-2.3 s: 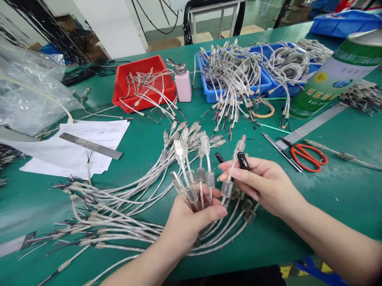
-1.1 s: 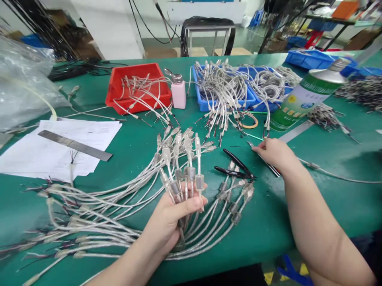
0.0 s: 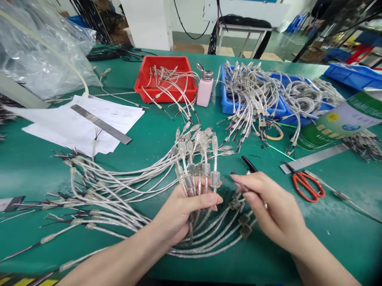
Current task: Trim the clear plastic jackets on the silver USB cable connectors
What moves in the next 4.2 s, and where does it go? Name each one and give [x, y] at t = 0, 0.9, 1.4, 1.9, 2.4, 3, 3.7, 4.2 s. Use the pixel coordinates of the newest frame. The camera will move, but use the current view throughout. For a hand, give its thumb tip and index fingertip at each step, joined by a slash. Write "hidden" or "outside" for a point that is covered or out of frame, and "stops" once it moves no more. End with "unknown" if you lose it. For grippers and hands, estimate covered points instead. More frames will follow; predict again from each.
bunch of silver USB cables: [197, 183] [197, 182] [197, 184] [197, 182] [197, 182] [196, 181] [205, 187] [199, 182]
metal craft knife: [246, 189] [231, 193] [234, 191] [228, 192] [245, 185] [230, 192] [267, 159] [273, 174]
left hand: [220, 196]/[218, 187] [221, 197]/[214, 185] [222, 199]/[215, 187] [220, 194]/[216, 186] [216, 189]/[220, 184] [214, 188]/[221, 182] [225, 197]/[226, 188] [214, 183]/[224, 189]
right hand: [246, 195]/[234, 179] [235, 197]/[227, 182] [237, 195]/[230, 178] [232, 196]/[225, 181] [241, 186]/[234, 173] [232, 196]/[223, 182] [263, 159]/[260, 153] unknown

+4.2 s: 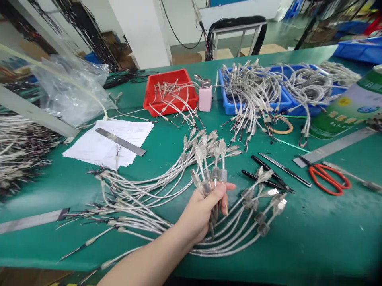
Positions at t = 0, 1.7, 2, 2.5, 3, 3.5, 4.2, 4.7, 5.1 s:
bunch of silver USB cables: [209, 183] [207, 183] [207, 184] [211, 187] [209, 189] [211, 187] [216, 190] [213, 188] [215, 186]
black flush cutters: [269, 176] [269, 176] [255, 167] [299, 149] [230, 187] [240, 181] [252, 171] [244, 178] [253, 172]
left hand: [223, 183]/[234, 188] [226, 189]/[227, 178] [230, 197]/[227, 177] [233, 205]/[232, 185] [234, 197]/[231, 189] [236, 198]/[233, 191] [238, 201]/[240, 192] [237, 200]/[231, 192] [237, 197]/[236, 192]

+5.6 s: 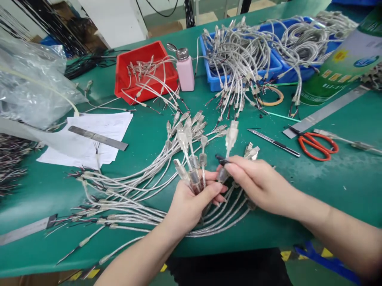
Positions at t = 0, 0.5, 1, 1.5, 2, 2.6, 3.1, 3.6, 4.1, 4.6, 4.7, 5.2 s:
bunch of silver USB cables: [199, 176] [198, 175] [201, 177] [201, 176] [202, 176] [201, 175] [195, 170] [193, 170] [191, 169] [186, 169] stops
black flush cutters: [223, 161] [226, 157] [232, 153] [225, 160] [234, 155] [235, 154] [239, 143] [253, 143] stops
metal craft knife: [275, 143] [275, 143] [275, 143] [275, 143] [275, 143] [275, 143] [275, 143] [263, 132] [278, 106] [222, 173] stops
left hand: [221, 183]/[220, 177] [222, 182]/[218, 177] [224, 184]/[222, 176] [224, 185]/[223, 181] [228, 193]/[227, 176] [225, 191]/[224, 179] [216, 179]/[213, 170] [210, 178]/[210, 168] [212, 177]/[211, 165] [207, 174]/[205, 161] [207, 175]/[205, 162] [211, 178]/[206, 164]
right hand: [226, 171]/[224, 178] [226, 163]/[228, 174] [228, 157]/[227, 164] [230, 165]/[229, 178] [228, 158]/[231, 165] [228, 158]/[231, 166] [230, 152]/[233, 149] [262, 130]/[263, 132] [274, 115]/[275, 107] [224, 177]/[216, 171] [223, 178]/[215, 172] [222, 176]/[217, 169]

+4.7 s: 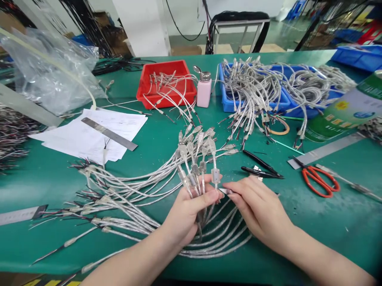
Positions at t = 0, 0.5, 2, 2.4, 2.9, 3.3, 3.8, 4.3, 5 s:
bunch of silver USB cables: [198, 181] [198, 181] [202, 183] [201, 182] [202, 182] [202, 181] [202, 182] [202, 187] [212, 192]
metal craft knife: [232, 192] [231, 191] [235, 191] [234, 192] [234, 192] [234, 191] [232, 191] [266, 175] [263, 180]
left hand: [220, 190]/[217, 176] [223, 195]/[217, 179] [228, 198]/[222, 182] [222, 193]/[223, 182] [223, 192]/[221, 181] [224, 192]/[221, 181] [224, 192]/[222, 181] [223, 188]/[232, 187] [241, 212]/[237, 201]
right hand: [232, 197]/[225, 189] [232, 194]/[228, 186] [234, 193]/[234, 187] [235, 195]/[231, 192] [233, 196]/[229, 193] [231, 192]/[232, 193] [230, 192]/[230, 191] [258, 181]/[253, 178] [249, 183]/[236, 178]

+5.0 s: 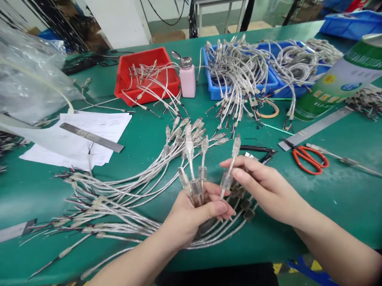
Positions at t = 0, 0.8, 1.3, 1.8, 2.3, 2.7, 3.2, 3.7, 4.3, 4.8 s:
bunch of silver USB cables: [200, 186] [194, 183] stops
black flush cutters: [263, 153] [263, 153] [263, 153] [263, 153] [263, 153] [263, 153] [263, 153] [263, 153] [263, 153] [250, 147]
metal craft knife: [245, 170] [224, 190] [225, 184] [228, 183] [223, 185] [224, 184] [223, 184] [230, 177] [249, 139] [257, 139]
left hand: [229, 203]/[227, 192] [224, 201]/[221, 179] [224, 199]/[218, 178] [215, 189]/[215, 175] [213, 189]/[220, 173] [217, 190]/[220, 175] [215, 190]/[220, 174] [218, 191]/[219, 175] [215, 189]/[212, 177] [212, 187]/[213, 177]
right hand: [237, 172]/[225, 169] [225, 195]/[219, 184] [227, 184]/[227, 180] [229, 190]/[222, 182] [224, 190]/[220, 187] [224, 189]/[221, 185] [224, 189]/[222, 188] [230, 178]/[227, 174] [255, 144]/[252, 141] [249, 146]/[246, 144]

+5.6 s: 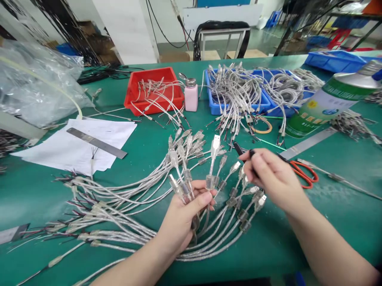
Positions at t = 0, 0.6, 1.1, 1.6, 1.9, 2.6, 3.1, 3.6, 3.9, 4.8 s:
bunch of silver USB cables: [190, 188] [206, 198] [200, 190] [199, 192] [199, 190] [195, 188] [197, 195] [205, 199] [200, 192] [202, 193]
black flush cutters: [249, 159] [260, 160] [224, 190] [228, 178] [223, 195] [250, 168] [223, 183] [228, 183] [221, 200] [243, 181]
left hand: [210, 192]/[208, 185] [224, 202]/[222, 198] [221, 200]/[217, 198] [222, 203]/[220, 202] [222, 201]/[223, 197] [215, 194]/[213, 188] [219, 199]/[222, 196] [224, 203]/[230, 212] [220, 198]/[224, 196] [225, 203]/[222, 197]
right hand: [249, 160]/[242, 159] [248, 164]/[242, 157] [224, 197]/[212, 182] [227, 190]/[223, 198] [217, 204]/[209, 182] [238, 173]/[248, 183] [228, 198]/[220, 191] [230, 189]/[226, 193] [218, 204]/[215, 192] [230, 180]/[229, 186]

